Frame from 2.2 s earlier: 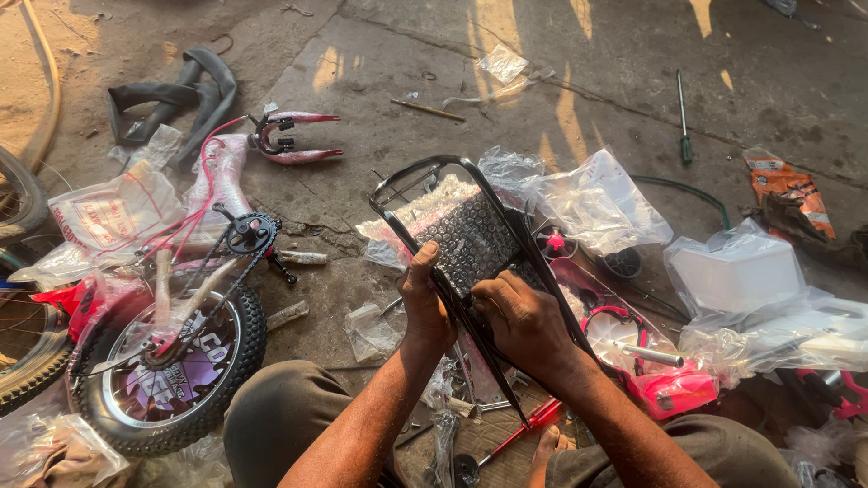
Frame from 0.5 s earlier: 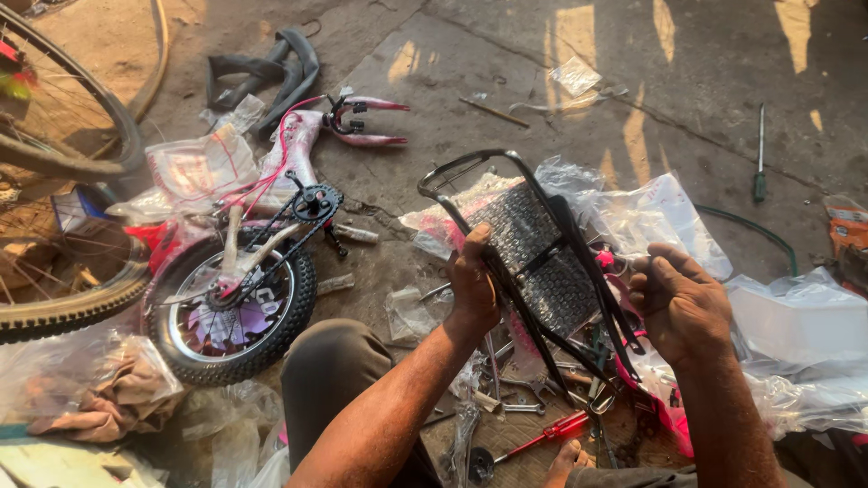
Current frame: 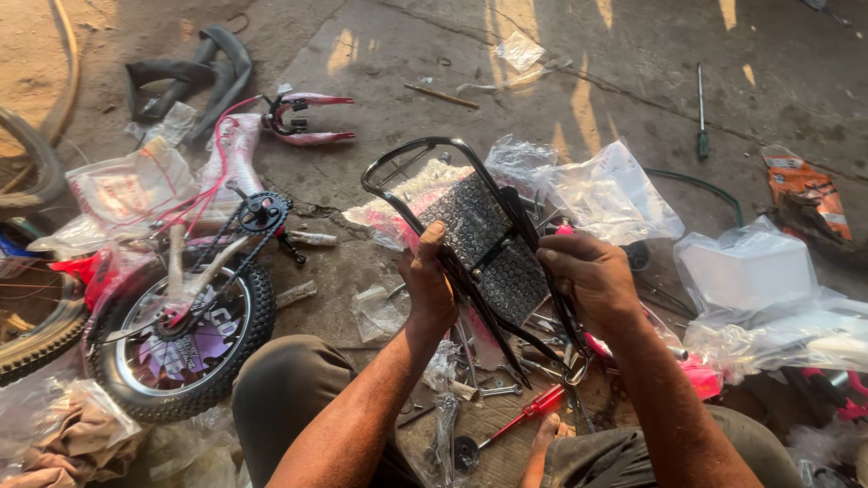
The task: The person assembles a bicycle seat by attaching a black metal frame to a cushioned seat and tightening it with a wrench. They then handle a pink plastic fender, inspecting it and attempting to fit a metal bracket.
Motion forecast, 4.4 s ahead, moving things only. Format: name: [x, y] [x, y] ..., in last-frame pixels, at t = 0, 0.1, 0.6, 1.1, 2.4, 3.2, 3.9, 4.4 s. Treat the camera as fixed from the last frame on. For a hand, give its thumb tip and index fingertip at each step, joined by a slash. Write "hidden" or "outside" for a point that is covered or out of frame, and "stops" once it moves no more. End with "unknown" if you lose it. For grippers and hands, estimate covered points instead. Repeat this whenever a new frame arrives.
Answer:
bubble-wrapped pink seat with black metal frame: [475, 241] [477, 241] [463, 230] [461, 224] [453, 225] [468, 227] [481, 234] [469, 232]
left hand: [435, 227]/[438, 245] [440, 228]/[440, 244] [459, 240]/[456, 245] [464, 238]/[456, 241] [426, 230]/[417, 226] [437, 228]/[437, 237] [457, 237]/[455, 247] [465, 239]/[460, 247]
right hand: [550, 255]/[544, 243] [537, 256]/[535, 244] [518, 257]/[520, 248] [518, 250]/[523, 239] [592, 245]/[588, 243] [545, 369]/[548, 368] [533, 253]/[535, 249] [526, 262]/[529, 254]

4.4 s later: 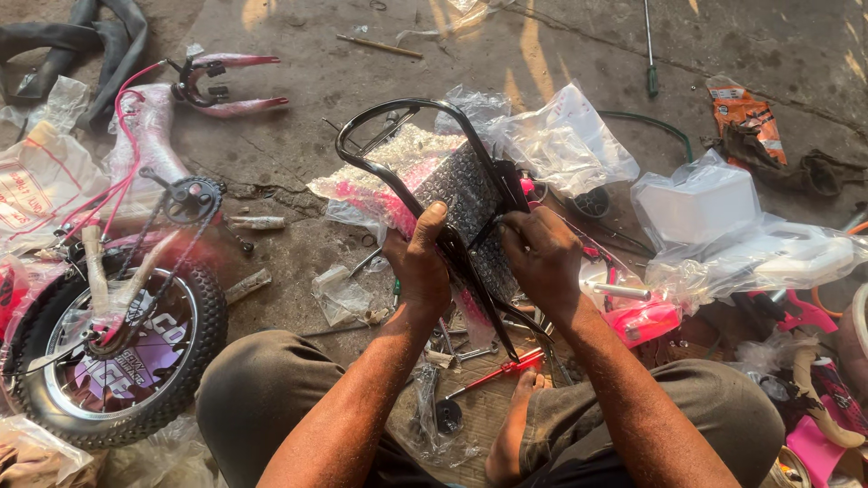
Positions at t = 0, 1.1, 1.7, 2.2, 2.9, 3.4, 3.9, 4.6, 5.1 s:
bubble-wrapped pink seat with black metal frame: [441, 201] [443, 193] [443, 189] [442, 189] [426, 196] [432, 195] [502, 202] [476, 223] [484, 221]
left hand: [438, 210]/[433, 218] [442, 210]/[435, 218] [445, 209]/[436, 218] [446, 210]/[438, 219] [437, 209]/[427, 214] [439, 210]/[426, 213] [487, 255]/[472, 192] [428, 202]/[438, 217] [449, 211]/[451, 219]
right hand: [504, 226]/[507, 217] [525, 238]/[514, 219] [519, 233]/[514, 218] [505, 228]/[510, 214] [489, 208]/[499, 209] [484, 209]/[497, 214] [566, 178]/[533, 179] [532, 196]/[504, 202] [542, 196]/[521, 190]

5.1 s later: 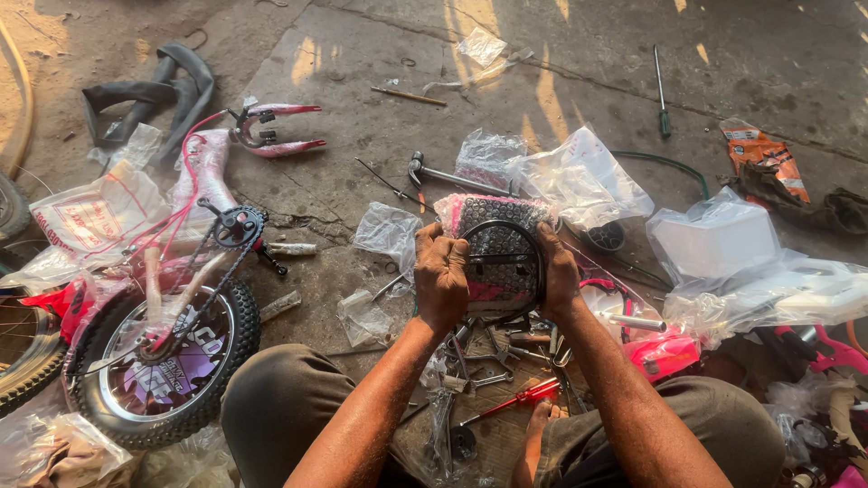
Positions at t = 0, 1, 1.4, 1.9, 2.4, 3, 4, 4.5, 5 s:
bubble-wrapped pink seat with black metal frame: [495, 252] [497, 271] [504, 278] [505, 278] [503, 273] [499, 271] [488, 253] [496, 250] [497, 249]
left hand: [461, 241]/[463, 249] [494, 237]/[489, 231] [498, 248]/[498, 244] [502, 257]/[497, 247] [509, 250]/[450, 213] [498, 246]/[463, 241] [481, 229]/[464, 229] [490, 230]/[467, 241] [492, 231]/[470, 240]
right hand: [551, 230]/[532, 225] [541, 246]/[514, 249] [544, 249]/[517, 257] [546, 248]/[519, 253] [548, 244]/[521, 248] [523, 257]/[513, 262] [526, 264]/[520, 252] [485, 276]/[484, 268] [490, 277]/[487, 270]

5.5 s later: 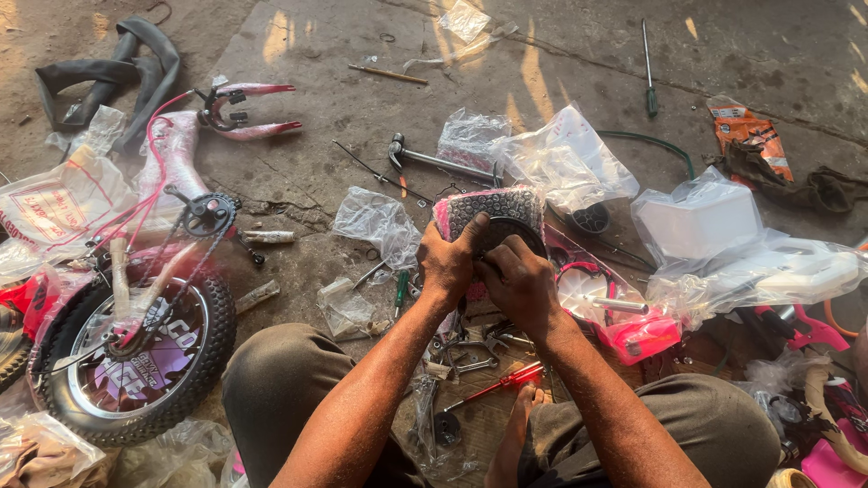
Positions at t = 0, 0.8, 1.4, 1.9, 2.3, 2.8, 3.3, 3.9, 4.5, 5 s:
bubble-wrapped pink seat with black metal frame: [490, 235] [487, 235] [490, 237] [492, 237] [494, 239] [491, 252] [488, 245] stops
left hand: [485, 217]/[461, 228] [484, 216]/[459, 229] [485, 220]/[464, 227] [487, 236]/[486, 237] [487, 239]/[484, 243] [479, 239]/[478, 225] [473, 242]/[474, 226] stops
right hand: [476, 264]/[489, 261] [504, 271]/[495, 261] [497, 270]/[493, 263] [483, 270]/[495, 254] [489, 268]/[492, 259] [619, 233]/[620, 217] [529, 247]/[531, 232] [516, 251]/[522, 236] [519, 273]/[527, 242] [516, 273]/[522, 248]

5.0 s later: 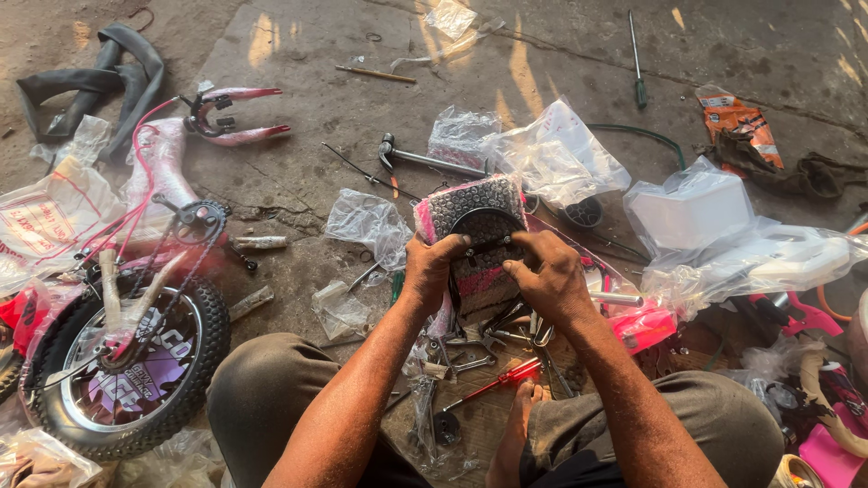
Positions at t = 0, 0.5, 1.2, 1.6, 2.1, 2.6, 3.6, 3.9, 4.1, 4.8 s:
bubble-wrapped pink seat with black metal frame: [475, 239] [478, 240] [483, 233] [480, 231] [482, 237] [453, 219] [486, 231] [496, 231] [493, 238] [504, 238]
small silver wrench: hidden hidden hidden hidden hidden hidden [491, 341] [521, 243] [523, 236] [533, 250]
left hand: [464, 241]/[464, 223] [466, 241]/[466, 223] [473, 242]/[474, 224] [468, 242]/[472, 225] [472, 246]/[478, 232] [458, 246]/[441, 243] [475, 260]/[446, 213] [488, 261]/[453, 215] [492, 270]/[464, 226] [499, 274]/[468, 222]
right hand: [510, 266]/[516, 240] [510, 260]/[515, 259] [503, 235]/[526, 240] [499, 238]/[524, 243] [498, 233]/[517, 233] [485, 343]/[479, 335] [525, 341]/[508, 333] [557, 237]/[547, 231] [553, 224]/[547, 220] [555, 244]/[565, 244]

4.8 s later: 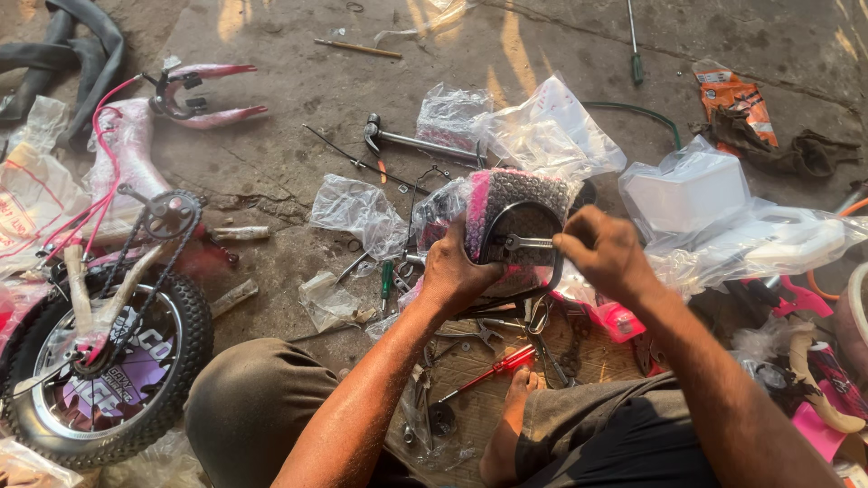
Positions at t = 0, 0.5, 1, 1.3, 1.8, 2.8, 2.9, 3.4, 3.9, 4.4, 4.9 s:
bubble-wrapped pink seat with black metal frame: [505, 230] [496, 237] [505, 223] [498, 222] [490, 228] [486, 228] [487, 224] [488, 219] [458, 214] [468, 213] [473, 215]
small silver wrench: [534, 243] [514, 235] [521, 242] [510, 247] [518, 232] [511, 239] [512, 238] [497, 242] [501, 229] [504, 215] [510, 215]
left hand: [500, 268]/[467, 214] [499, 274]/[465, 223] [498, 262]/[455, 214] [492, 259]/[458, 215] [485, 262]/[450, 213] [483, 257]/[449, 214] [483, 261]/[454, 217] [487, 255]/[455, 214] [456, 243]/[441, 204] [471, 259]/[461, 231] [473, 261]/[467, 231]
right hand: [558, 237]/[568, 237] [498, 188]/[506, 181] [537, 264]/[534, 235] [529, 295]/[517, 256] [554, 205]/[545, 199] [544, 230]/[542, 245] [538, 238]/[538, 243] [516, 248]/[519, 256] [558, 227]/[557, 222] [501, 212]/[514, 217] [502, 219]/[520, 223]

